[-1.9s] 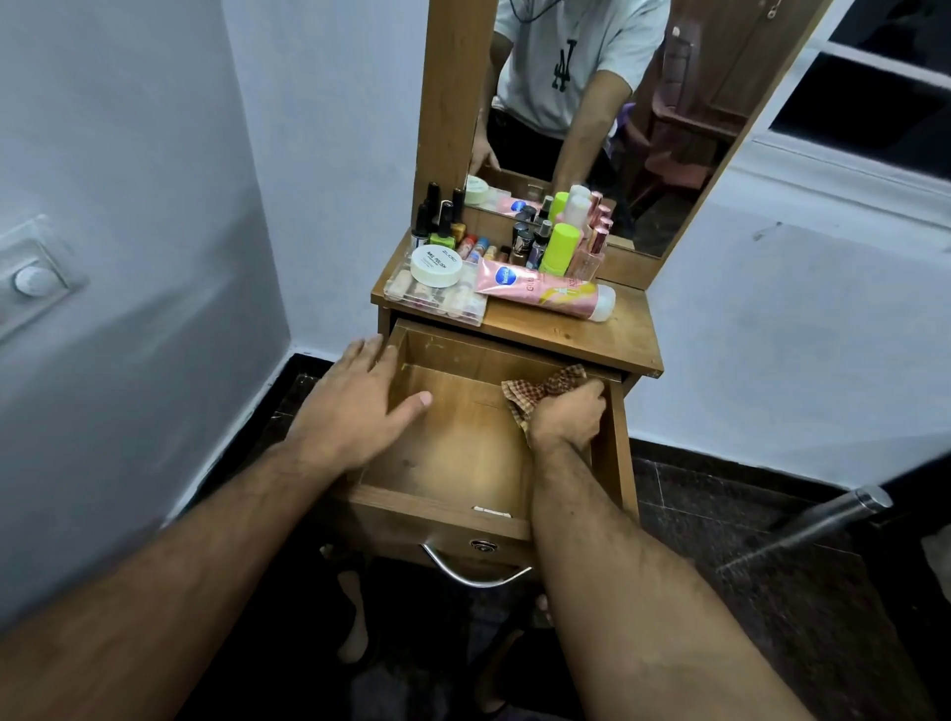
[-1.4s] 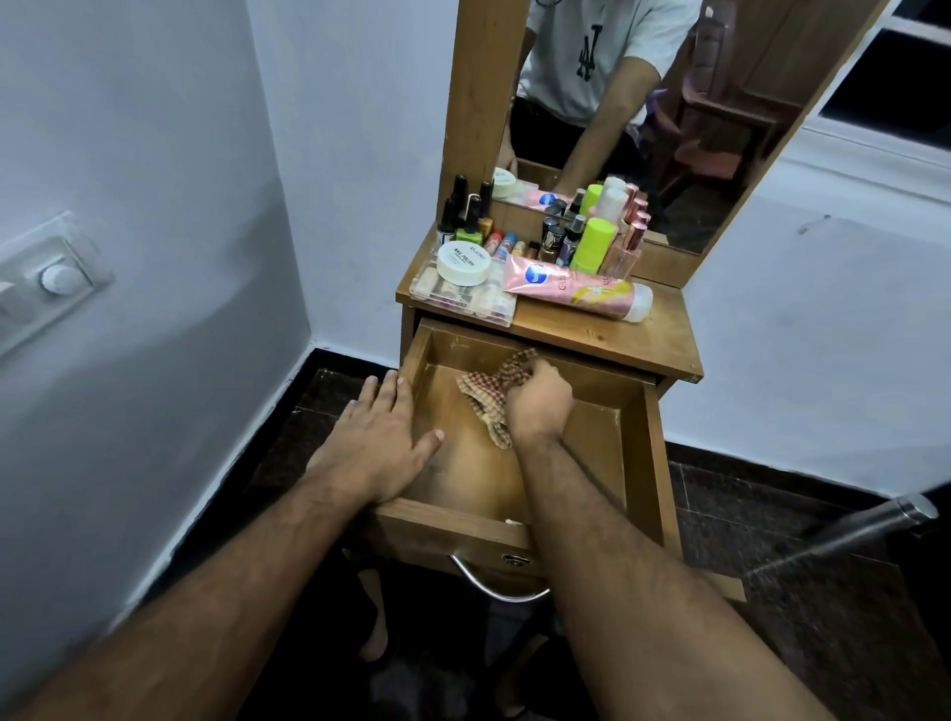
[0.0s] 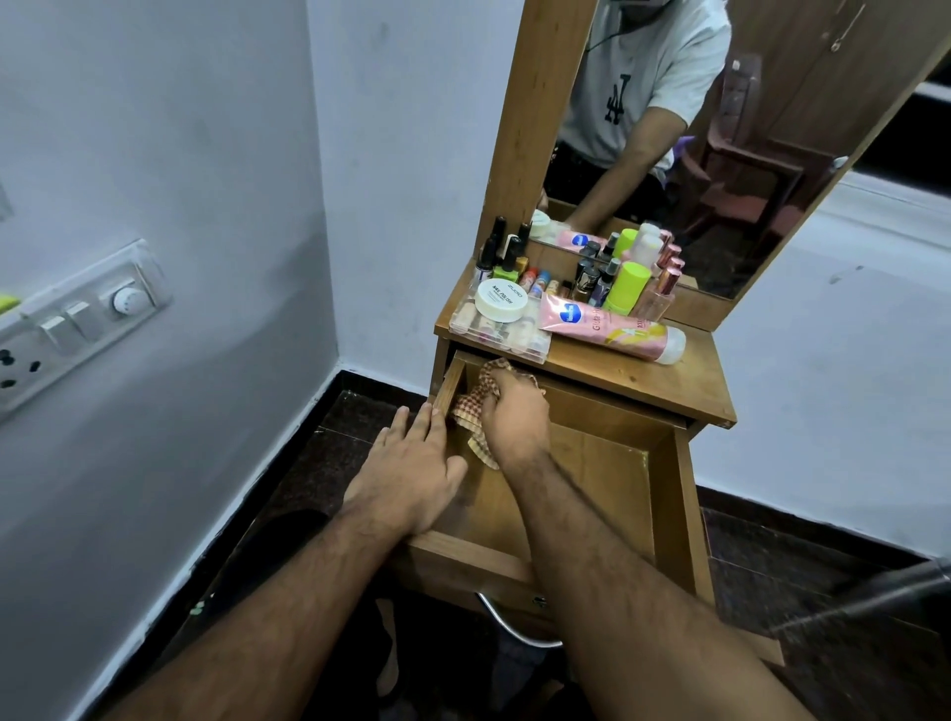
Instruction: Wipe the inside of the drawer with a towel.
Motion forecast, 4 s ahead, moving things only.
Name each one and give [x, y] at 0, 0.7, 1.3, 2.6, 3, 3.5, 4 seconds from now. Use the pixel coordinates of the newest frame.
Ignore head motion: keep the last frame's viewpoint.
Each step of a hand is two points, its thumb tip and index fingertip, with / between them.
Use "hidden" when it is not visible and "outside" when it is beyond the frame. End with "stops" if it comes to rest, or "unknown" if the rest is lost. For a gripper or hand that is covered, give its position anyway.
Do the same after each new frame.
checkered towel: [477, 409] [471, 409] [478, 441] [530, 477] [492, 445] [465, 461] [473, 451]
right hand: [494, 389]/[489, 371] [490, 391]/[487, 372] [494, 415]/[489, 417] [547, 485]/[512, 461] [507, 457]/[488, 430] [456, 477]/[450, 446] [469, 449]/[450, 433]

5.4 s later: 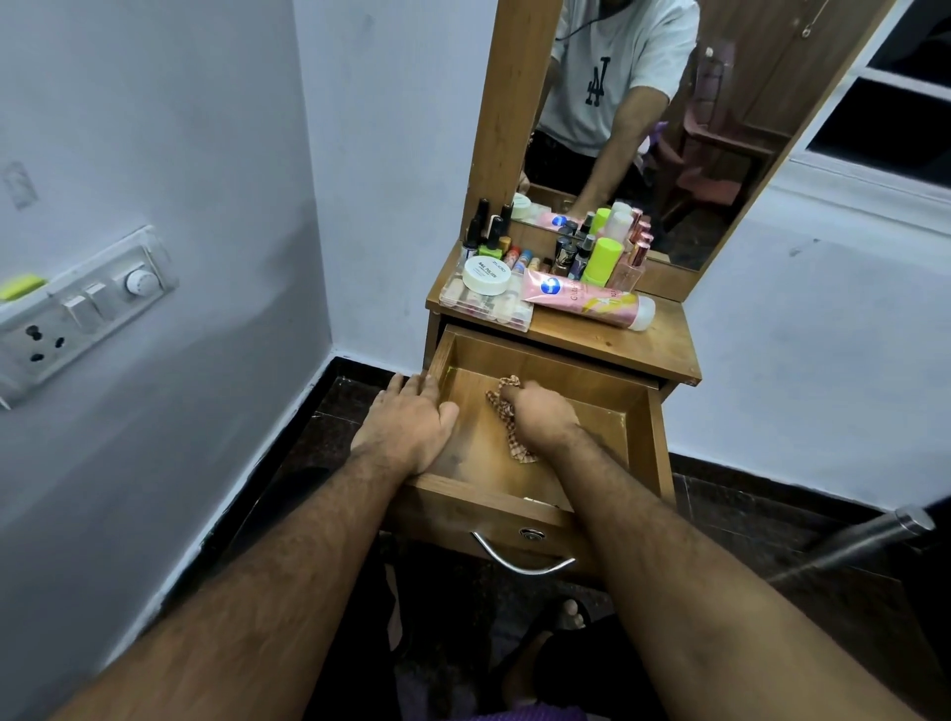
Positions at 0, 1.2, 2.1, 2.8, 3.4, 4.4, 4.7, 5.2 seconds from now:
checkered towel: [508, 416] [571, 421] hidden [607, 494] [688, 421] [694, 338] [681, 326] [679, 317]
left hand: [446, 400]/[432, 369] [548, 433]/[512, 401] [539, 427]/[497, 405] [535, 424]/[502, 406] [707, 418]/[650, 434] [684, 336]/[678, 320] [678, 321]/[670, 303] [697, 347]/[691, 340]
right hand: [525, 412]/[499, 392] [581, 421]/[565, 404] [593, 477]/[586, 473] [607, 484]/[589, 497] [693, 418]/[723, 390] [714, 335]/[726, 322] [701, 320]/[704, 312] [694, 315]/[727, 316]

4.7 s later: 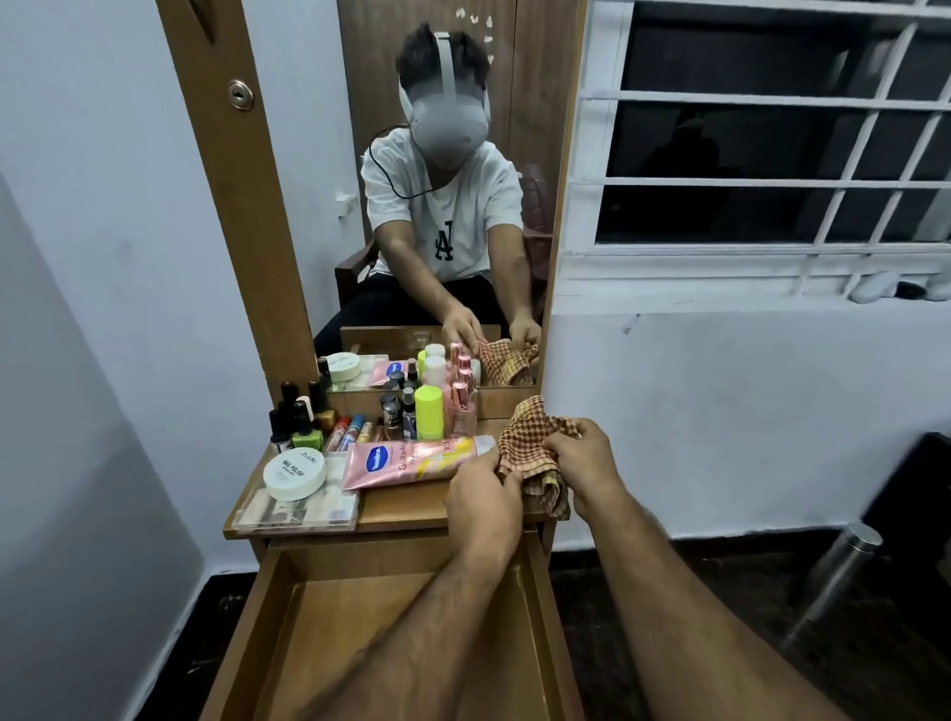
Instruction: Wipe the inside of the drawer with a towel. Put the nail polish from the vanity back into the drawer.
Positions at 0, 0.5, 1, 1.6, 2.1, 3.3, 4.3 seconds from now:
green nail polish bottle: [306, 433] [306, 433] [306, 433] [306, 433] [306, 433] [301, 433] [311, 384]
black nail polish bottle: [281, 433] [281, 433] [281, 433] [281, 433] [281, 433] [280, 430] [254, 394]
left hand: [515, 461]/[505, 439] [546, 481]/[543, 470] [548, 490]/[543, 460] [515, 497]/[505, 460] [325, 536]/[304, 479] [292, 444]/[279, 439] [265, 405]/[247, 386]
right hand: [549, 441]/[549, 430] [541, 436]/[572, 427] [549, 428]/[559, 421] [542, 439]/[541, 437] [391, 518]/[406, 472] [316, 442]/[313, 437] [320, 397]/[321, 382]

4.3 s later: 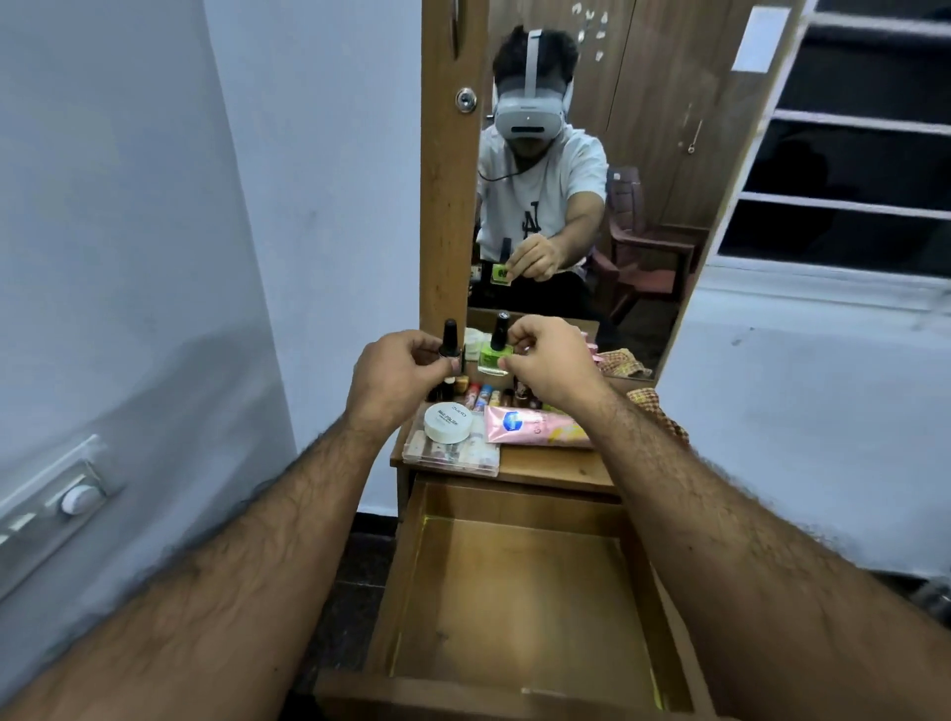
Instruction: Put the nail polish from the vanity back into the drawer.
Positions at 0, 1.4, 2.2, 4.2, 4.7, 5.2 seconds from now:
green nail polish bottle: [495, 348] [506, 528] [492, 526] [456, 512] stops
black nail polish bottle: [450, 349] [466, 525] [460, 526] hidden [435, 504] [435, 504]
left hand: [457, 360]/[437, 343] [462, 535]/[459, 530] [461, 547]/[467, 550] unknown
right hand: [500, 360]/[504, 347] [511, 542]/[510, 527] [501, 538]/[502, 517] [479, 514]/[464, 510] [496, 504]/[498, 515] [485, 395]/[485, 400]

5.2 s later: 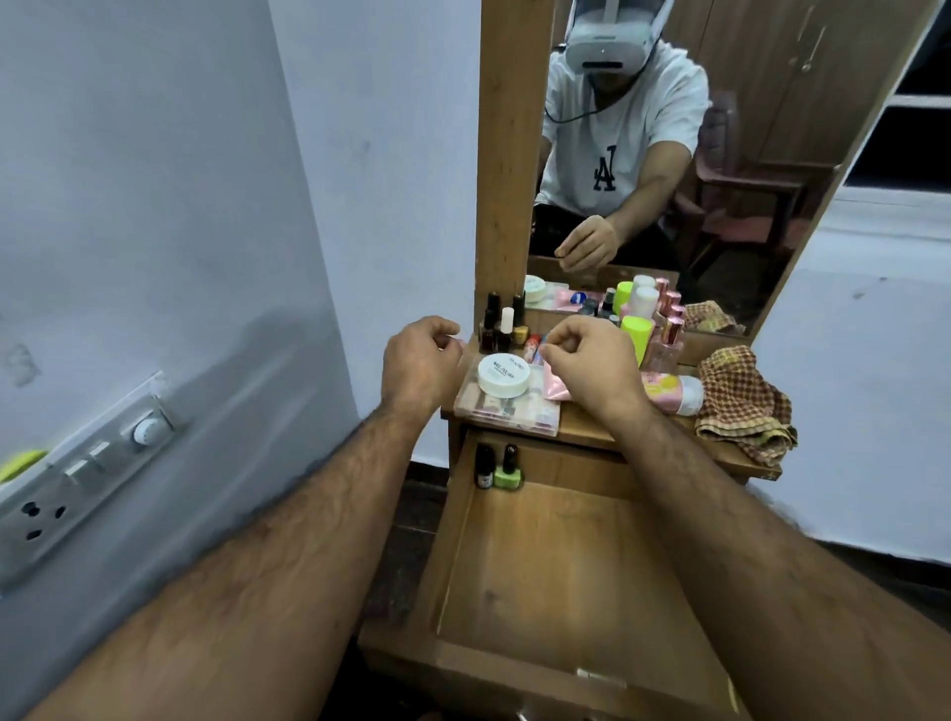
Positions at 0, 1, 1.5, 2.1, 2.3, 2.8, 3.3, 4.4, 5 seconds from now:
dark nail polish bottle with black cap: [487, 334] [490, 334] [483, 305] [516, 486] [512, 492] [506, 497] [500, 503] [480, 483] [480, 480]
dark nail polish bottle with white cap: [505, 332] [505, 332] [537, 302] [552, 486] [542, 497] [537, 499] [531, 498] [505, 485] [500, 481]
left hand: [456, 337]/[453, 326] [492, 347]/[484, 333] [492, 315]/[475, 304] [521, 508]/[517, 489] [513, 510]/[510, 485] [494, 500]/[499, 488] [514, 528]/[513, 531] [507, 521]/[514, 497] [506, 520]/[508, 498]
right hand: [545, 347]/[545, 352] [499, 344]/[513, 342] [530, 310]/[540, 310] [545, 502]/[556, 499] [539, 509]/[547, 508] [535, 513]/[546, 512] [526, 516]/[534, 511] [506, 502]/[511, 498] [499, 497]/[507, 493]

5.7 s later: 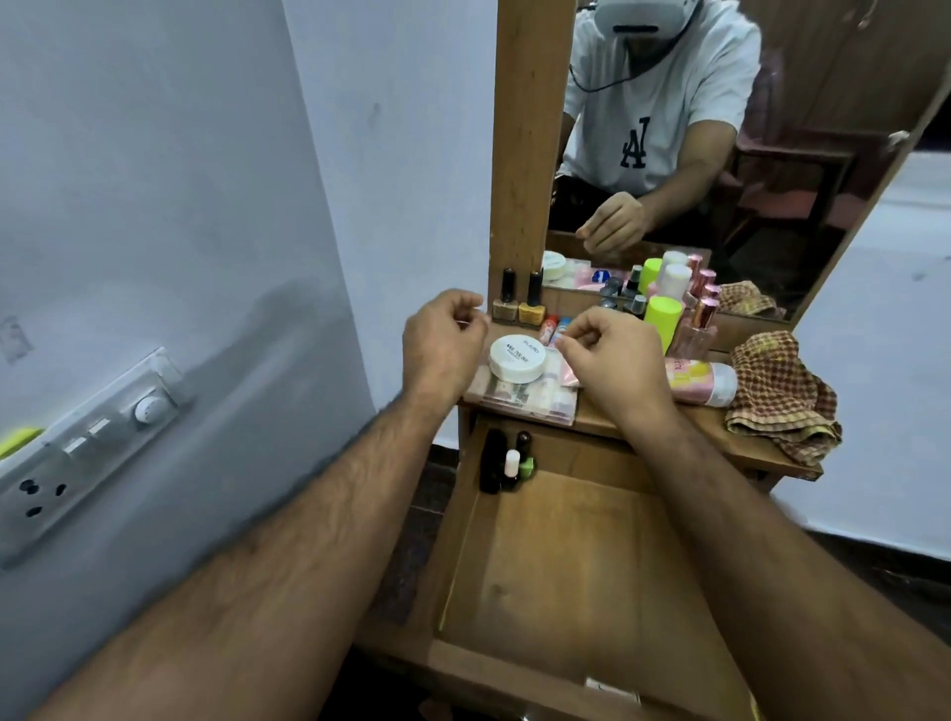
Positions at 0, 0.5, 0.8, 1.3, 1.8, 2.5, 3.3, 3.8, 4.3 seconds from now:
beige nail polish bottle: [505, 303] [506, 303] [503, 304] [499, 274] [520, 446] [521, 505] [493, 493] stops
golden yellow nail polish bottle: [532, 306] [531, 306] [526, 307] [529, 276] [557, 453] [549, 513] [522, 499] [522, 492] [522, 491]
left hand: [482, 312]/[478, 297] [500, 307]/[492, 282] [501, 314]/[497, 294] [496, 284]/[500, 269] [516, 460]/[520, 446] [513, 498]/[518, 477] [493, 480]/[497, 449] [493, 472]/[499, 441] [492, 474]/[495, 434]
right hand: [561, 336]/[565, 340] [538, 315]/[539, 306] [533, 316]/[537, 311] [536, 288]/[539, 278] [559, 463]/[566, 461] [552, 530]/[554, 519] [521, 517]/[528, 509] [525, 504]/[524, 494] [523, 506]/[527, 487]

